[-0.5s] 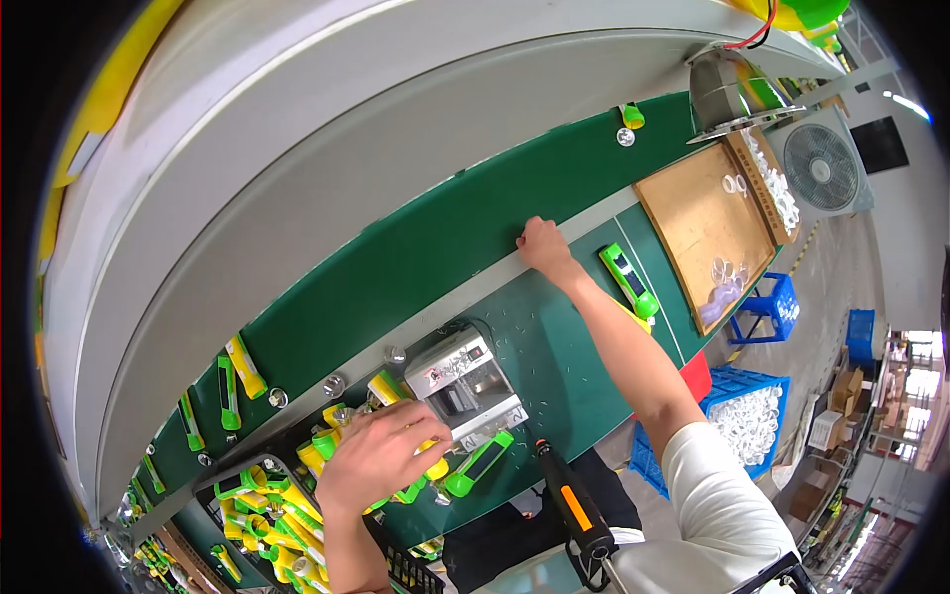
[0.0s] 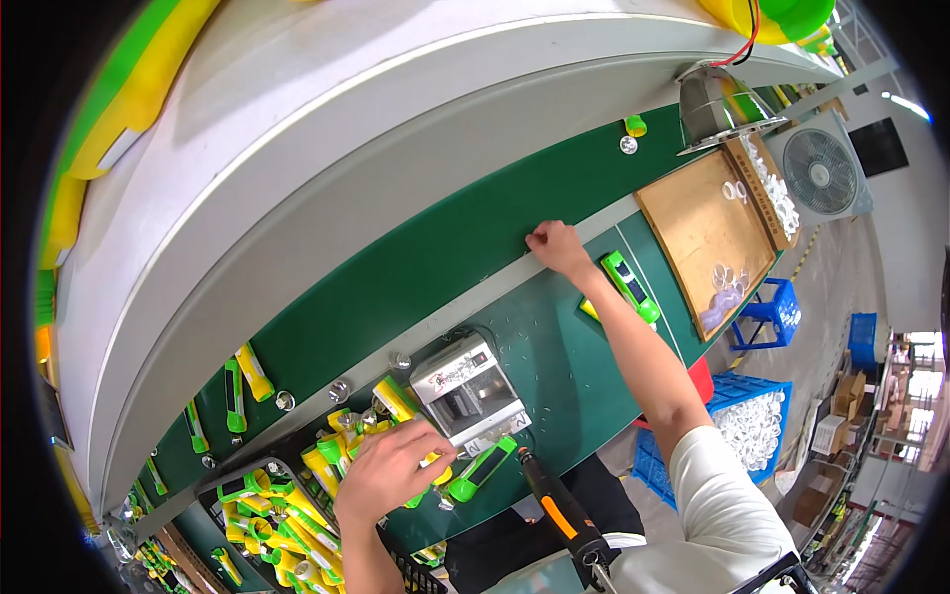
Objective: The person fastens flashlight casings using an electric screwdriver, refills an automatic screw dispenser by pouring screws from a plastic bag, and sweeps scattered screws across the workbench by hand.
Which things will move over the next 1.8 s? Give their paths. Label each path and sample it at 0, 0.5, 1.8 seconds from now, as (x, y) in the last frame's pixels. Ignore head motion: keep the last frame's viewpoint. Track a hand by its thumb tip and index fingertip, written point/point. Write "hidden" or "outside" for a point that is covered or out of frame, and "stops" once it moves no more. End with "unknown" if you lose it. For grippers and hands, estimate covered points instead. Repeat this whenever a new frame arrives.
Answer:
left hand: (448, 457)/(443, 453) (440, 467)/(433, 463) (391, 345)/(388, 339)
right hand: (527, 241)/(534, 241) (521, 250)/(541, 240) (501, 396)/(494, 389)

